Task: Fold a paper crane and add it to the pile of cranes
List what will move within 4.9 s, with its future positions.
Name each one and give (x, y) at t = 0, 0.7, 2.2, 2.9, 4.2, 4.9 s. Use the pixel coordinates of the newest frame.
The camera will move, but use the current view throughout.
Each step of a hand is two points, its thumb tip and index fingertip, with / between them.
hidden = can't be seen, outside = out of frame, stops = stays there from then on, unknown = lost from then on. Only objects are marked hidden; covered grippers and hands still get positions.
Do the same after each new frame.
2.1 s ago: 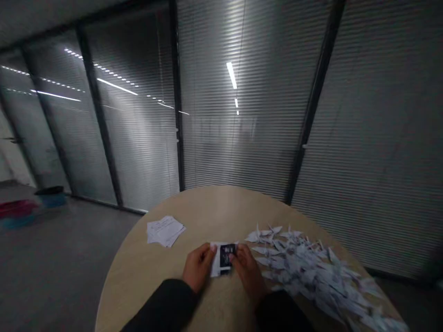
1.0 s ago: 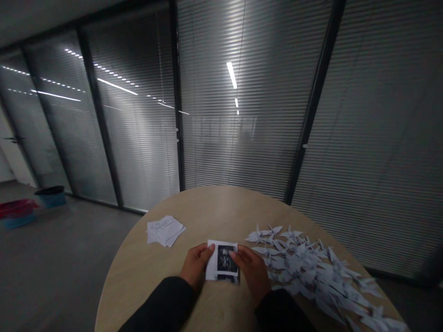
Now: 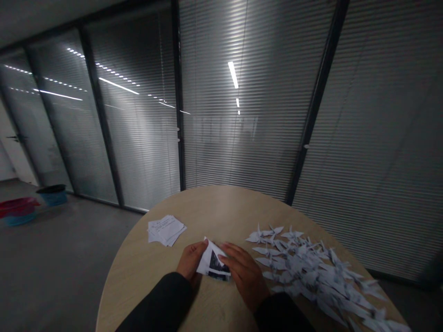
white folding paper with a black picture: (215, 261) (214, 262) (219, 269) (218, 272) stops
left hand: (210, 240)/(213, 253) (212, 240)/(213, 254) (221, 248)/(217, 255) (218, 243)/(216, 251) (224, 251)/(213, 255) (222, 256)/(215, 251)
right hand: (230, 263)/(219, 258) (228, 265)/(218, 261) (220, 261)/(222, 269) (221, 266)/(222, 274) (219, 268)/(220, 276) (221, 262)/(220, 265)

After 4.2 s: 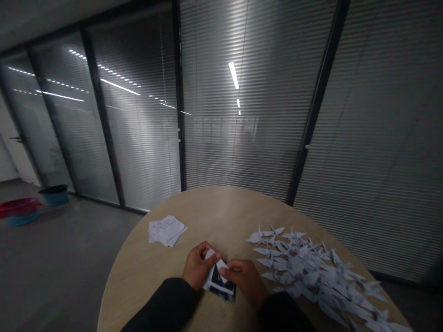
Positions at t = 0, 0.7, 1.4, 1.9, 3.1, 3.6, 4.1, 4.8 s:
white folding paper with a black picture: (219, 276) (220, 274) (218, 271) (218, 270) (219, 265) (224, 269) (224, 273) (216, 254)
left hand: (225, 253)/(215, 257) (223, 258)/(216, 253) (222, 254)/(214, 251) (221, 252)/(213, 248) (217, 249)/(209, 246) (219, 257)/(214, 253) (224, 260)/(223, 266) (213, 247)/(215, 250)
right hand: (220, 270)/(222, 278) (222, 264)/(221, 266) (223, 261)/(221, 265) (227, 261)/(225, 267) (230, 255)/(231, 263) (234, 251)/(231, 255) (232, 253)/(230, 255) (222, 270)/(216, 266)

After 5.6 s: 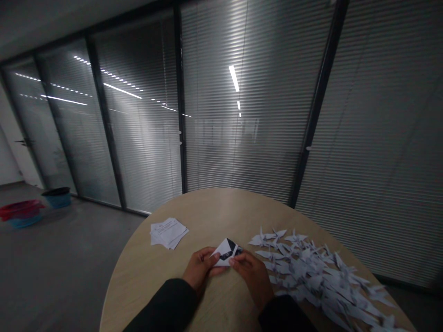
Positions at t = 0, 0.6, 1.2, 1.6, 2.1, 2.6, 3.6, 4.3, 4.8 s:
white folding paper with a black picture: (226, 254) (226, 259) (226, 259) (226, 259) (227, 263) (228, 261) (228, 258) stops
left hand: (222, 254)/(223, 254) (229, 262)/(223, 263) (227, 259)/(221, 265) (228, 258)/(222, 266) (226, 262)/(223, 271) (228, 264)/(222, 257) (215, 244)/(219, 244) (214, 243)/(218, 246) (211, 244)/(215, 247)
right hand: (231, 259)/(232, 263) (230, 262)/(236, 258) (229, 261)/(237, 246) (230, 261)/(237, 248) (228, 265)/(230, 262) (232, 263)/(231, 266) (231, 261)/(229, 260) stops

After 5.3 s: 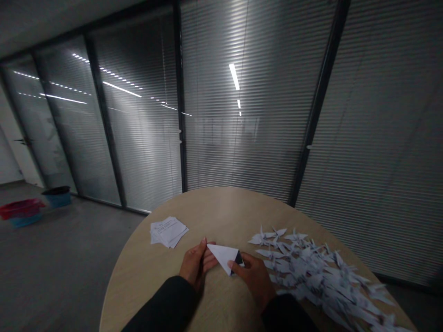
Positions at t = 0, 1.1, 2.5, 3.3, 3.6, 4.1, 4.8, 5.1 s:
left hand: (210, 238)/(216, 245) (208, 236)/(214, 248) (221, 247)/(218, 260) (223, 253)/(217, 270) (226, 254)/(222, 265) (225, 256)/(221, 269) stops

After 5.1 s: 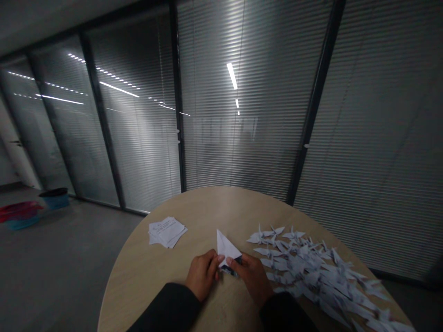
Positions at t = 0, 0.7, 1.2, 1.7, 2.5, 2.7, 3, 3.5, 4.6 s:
left hand: (223, 255)/(218, 271) (224, 256)/(219, 272) (224, 255)/(219, 270) (219, 252)/(215, 264) (215, 252)/(214, 236) (222, 260)/(216, 236) (222, 259)/(217, 238) (212, 246)/(214, 239) (216, 254)/(218, 250)
right hand: (227, 258)/(227, 265) (228, 256)/(226, 262) (228, 257)/(227, 263) (221, 266)/(219, 268) (230, 253)/(231, 266) (229, 254)/(230, 266) (228, 255)/(226, 266) (229, 254)/(228, 265) (233, 260)/(232, 247)

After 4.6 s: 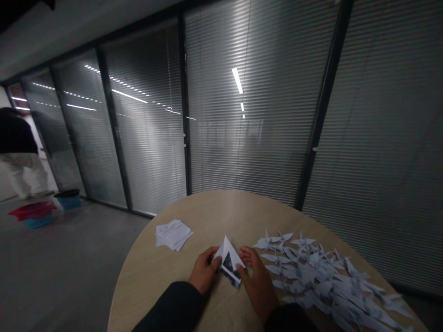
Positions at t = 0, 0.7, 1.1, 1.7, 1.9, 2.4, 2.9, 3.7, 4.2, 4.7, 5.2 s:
white folding paper with a black picture: (230, 261) (234, 263) (233, 265) (231, 265) (230, 265) (230, 261) (233, 273) (228, 280) (227, 278) stops
left hand: (224, 258)/(225, 253) (231, 261)/(231, 260) (227, 255)/(229, 261) (224, 251)/(224, 260) (223, 251)/(223, 259) (228, 257)/(225, 255) (231, 263)/(230, 262) (231, 261)/(228, 265) (230, 259)/(225, 262) (227, 254)/(226, 261) (221, 252)/(227, 259)

